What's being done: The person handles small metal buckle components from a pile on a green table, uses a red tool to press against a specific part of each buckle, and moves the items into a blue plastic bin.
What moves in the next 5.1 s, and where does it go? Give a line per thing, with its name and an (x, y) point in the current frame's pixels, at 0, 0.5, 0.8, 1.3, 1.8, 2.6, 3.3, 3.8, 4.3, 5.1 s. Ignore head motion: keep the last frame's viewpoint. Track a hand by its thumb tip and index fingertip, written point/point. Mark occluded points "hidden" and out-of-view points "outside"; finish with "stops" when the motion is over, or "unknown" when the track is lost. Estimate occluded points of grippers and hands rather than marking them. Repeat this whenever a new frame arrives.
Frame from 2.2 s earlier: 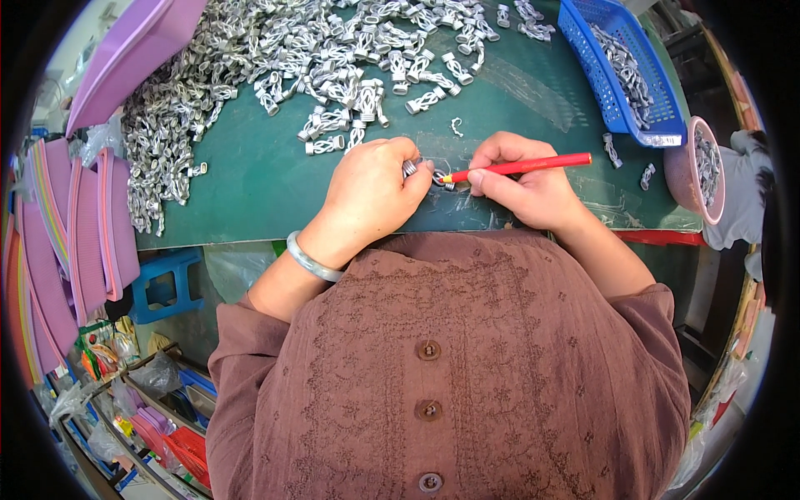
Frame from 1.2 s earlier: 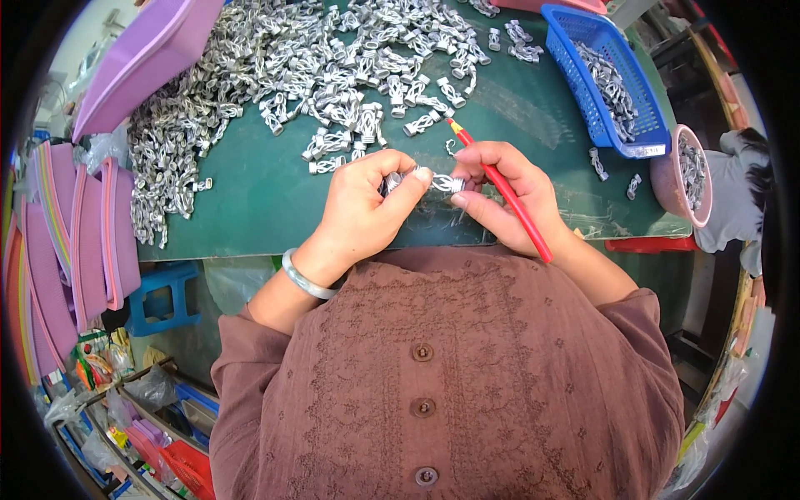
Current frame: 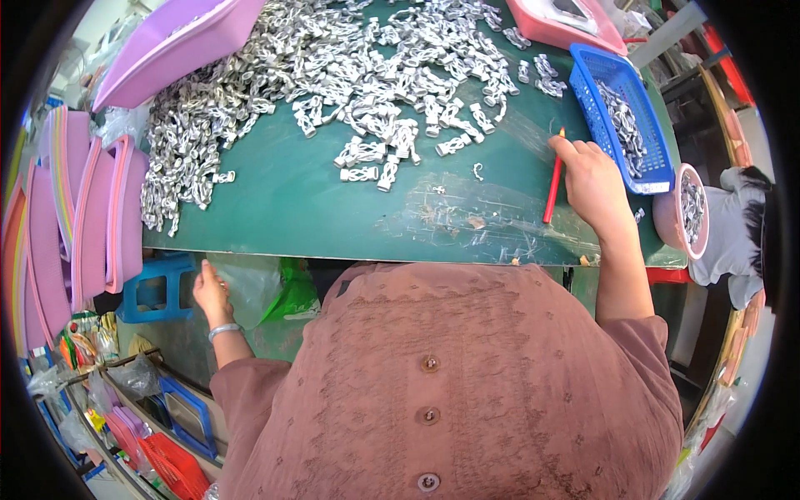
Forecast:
red pen-shaped tool: (554, 181) (559, 162) stops
left hand: (203, 260)/(214, 271) (204, 256)/(195, 262) (225, 225)/(215, 215) (385, 166)/(369, 152) (393, 162)/(388, 155) (398, 160)/(395, 144) (389, 152)/(396, 164) (386, 149)/(387, 161) (382, 151)/(388, 154) (376, 150)/(385, 153)
right hand: (569, 163)/(558, 145) (465, 96)/(451, 71) (392, 116)/(382, 88) (424, 150)/(409, 124) (421, 165)/(413, 136) (417, 175)/(411, 146) (424, 159)/(409, 151) (425, 158)/(410, 152) (426, 158)/(410, 154) (426, 151)/(415, 152)

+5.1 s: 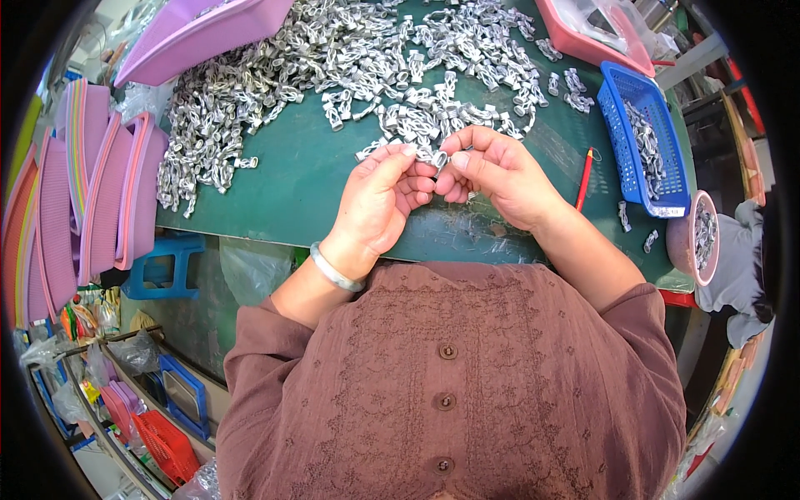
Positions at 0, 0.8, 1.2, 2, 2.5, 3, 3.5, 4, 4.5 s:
silver metal buckle: (430, 156) (423, 157) (383, 182) (397, 183) (401, 174) (406, 200) (407, 199) (406, 200) (393, 166)
silver metal buckle: hidden hidden hidden (440, 157) (435, 159) (435, 167) (432, 164) (432, 173) (430, 162)
left hand: (406, 149)/(414, 152) (403, 151)/(415, 131) (383, 152)/(398, 142) (443, 172)/(434, 156) (439, 167)/(432, 141) (419, 151)/(435, 152) (418, 155)/(439, 164) (421, 155)/(434, 156) (418, 153)/(424, 135)
right hand: (457, 155)/(444, 155) (461, 154)/(457, 141) (454, 184)/(456, 156) (461, 147)/(444, 153) (456, 156)/(438, 167) (461, 166)/(435, 181) (462, 163)/(437, 180) (457, 171)/(435, 188) (446, 172)/(442, 168)

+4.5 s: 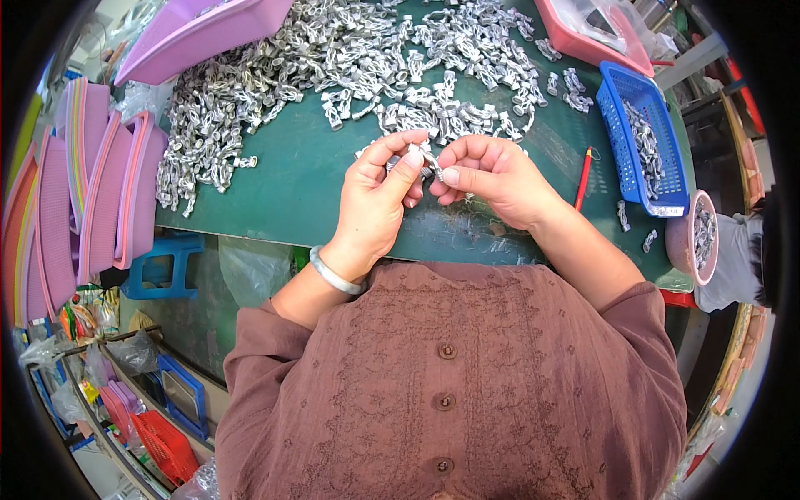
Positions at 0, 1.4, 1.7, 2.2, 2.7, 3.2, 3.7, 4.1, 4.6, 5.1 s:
silver metal buckle: (392, 165) (400, 174) (404, 186) (405, 187) (398, 186) hidden hidden hidden hidden hidden
silver metal buckle: (429, 161) (436, 170) (429, 177) (429, 177) (423, 175) (433, 174) (439, 182) (443, 195) (449, 193) (466, 202)
left hand: (417, 152)/(423, 135) (436, 171)/(434, 162) (441, 181)/(431, 171) (442, 183)/(430, 172) (436, 181)/(426, 169) (414, 155)/(420, 174) (419, 164)/(427, 187) (426, 172)/(438, 189) (420, 181)/(447, 175) (452, 208)/(466, 197)
right hand: (445, 171)/(441, 168) (453, 187)/(430, 152) (451, 176)/(428, 156) (447, 183)/(423, 162) (451, 182)/(427, 158) (451, 176)/(425, 159) (457, 187)/(431, 166) (462, 202)/(441, 177) (463, 217)/(464, 169) (479, 230)/(487, 180)

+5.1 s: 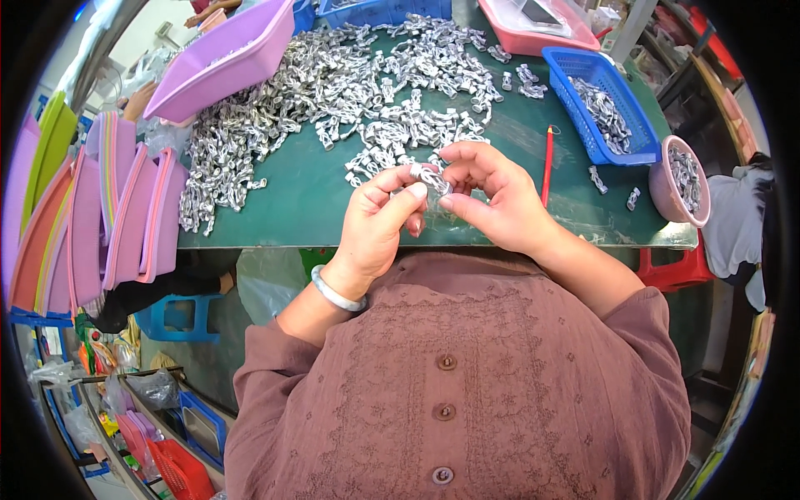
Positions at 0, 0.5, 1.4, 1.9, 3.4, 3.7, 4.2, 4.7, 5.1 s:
red pen-shaped tool: (548, 166) (548, 166) (548, 166) (550, 174) (430, 109) (434, 111) stops
silver metal buckle: hidden (398, 198) (397, 196) (367, 180) (338, 157) (340, 159) stops
silver metal buckle: (430, 179) (431, 185) (419, 173) (384, 162) (357, 141) stops
left hand: (417, 184)/(430, 176) (427, 191)/(435, 180) (430, 190)/(424, 185) (392, 171)/(385, 163) (363, 155)/(357, 147) (364, 158)/(358, 149) (367, 161)/(363, 153) stops
right hand: (446, 201)/(444, 158) (446, 208)/(440, 168) (434, 204)/(424, 170) (559, 179)/(544, 161) (397, 116)/(396, 112) (403, 118)/(401, 113) stops

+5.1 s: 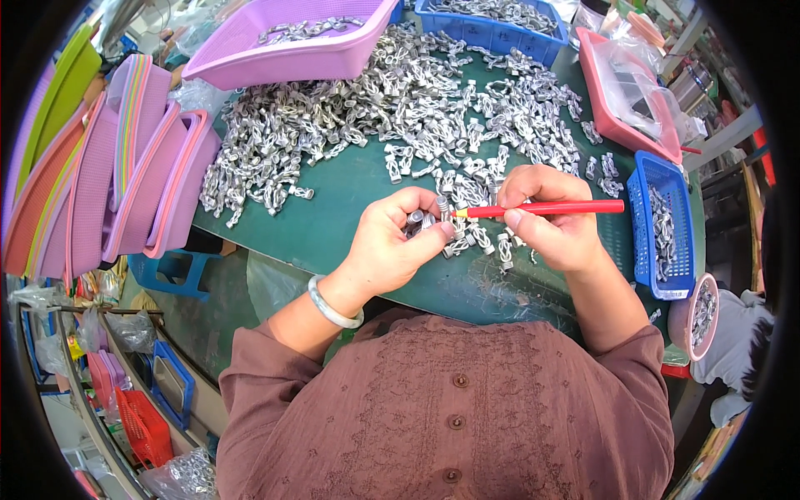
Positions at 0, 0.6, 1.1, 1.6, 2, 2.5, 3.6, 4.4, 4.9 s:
red pen-shaped tool: (538, 209) (542, 209) (549, 203) (555, 189) (552, 217) (556, 249) (689, 264) (682, 233) (678, 236)
silver metal buckle: (418, 221) (417, 219) (418, 216) (424, 218) (452, 209) (472, 229) (401, 247) hidden hidden
silver metal buckle: (444, 207) (444, 204) (441, 200) (445, 201) (482, 198) (499, 214) hidden hidden hidden
left hand: (444, 231)/(442, 218) (445, 225)/(443, 212) (444, 218)/(438, 205) (447, 216)/(443, 205) (483, 216)/(479, 201) (505, 233)/(496, 219) (423, 246)/(421, 239) (422, 229)/(422, 228) unknown
right hand: (512, 218)/(511, 210) (515, 216)/(514, 208) (525, 207)/(522, 199) (519, 180)/(503, 155) (494, 243)/(513, 193) (507, 253)/(521, 215) (679, 253)/(694, 235) (679, 228)/(683, 214) (676, 230)/(680, 216)

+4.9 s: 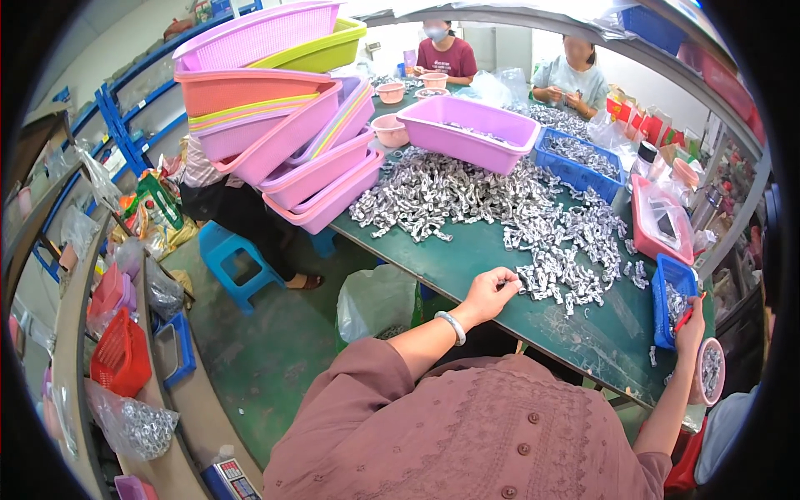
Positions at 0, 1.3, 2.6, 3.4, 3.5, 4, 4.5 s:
red pen-shaped tool: (688, 315) (681, 313) (617, 340) (619, 341) (619, 341) (623, 336) (625, 337)
silver metal buckle: hidden hidden (494, 283) (500, 288) (501, 288) (496, 284) (393, 326)
right hand: (687, 315)/(690, 301) (681, 308)/(685, 299) (618, 341)/(617, 325) (622, 339)/(617, 326) (623, 339)/(620, 324) (627, 334)/(625, 319) (629, 336)/(625, 320)

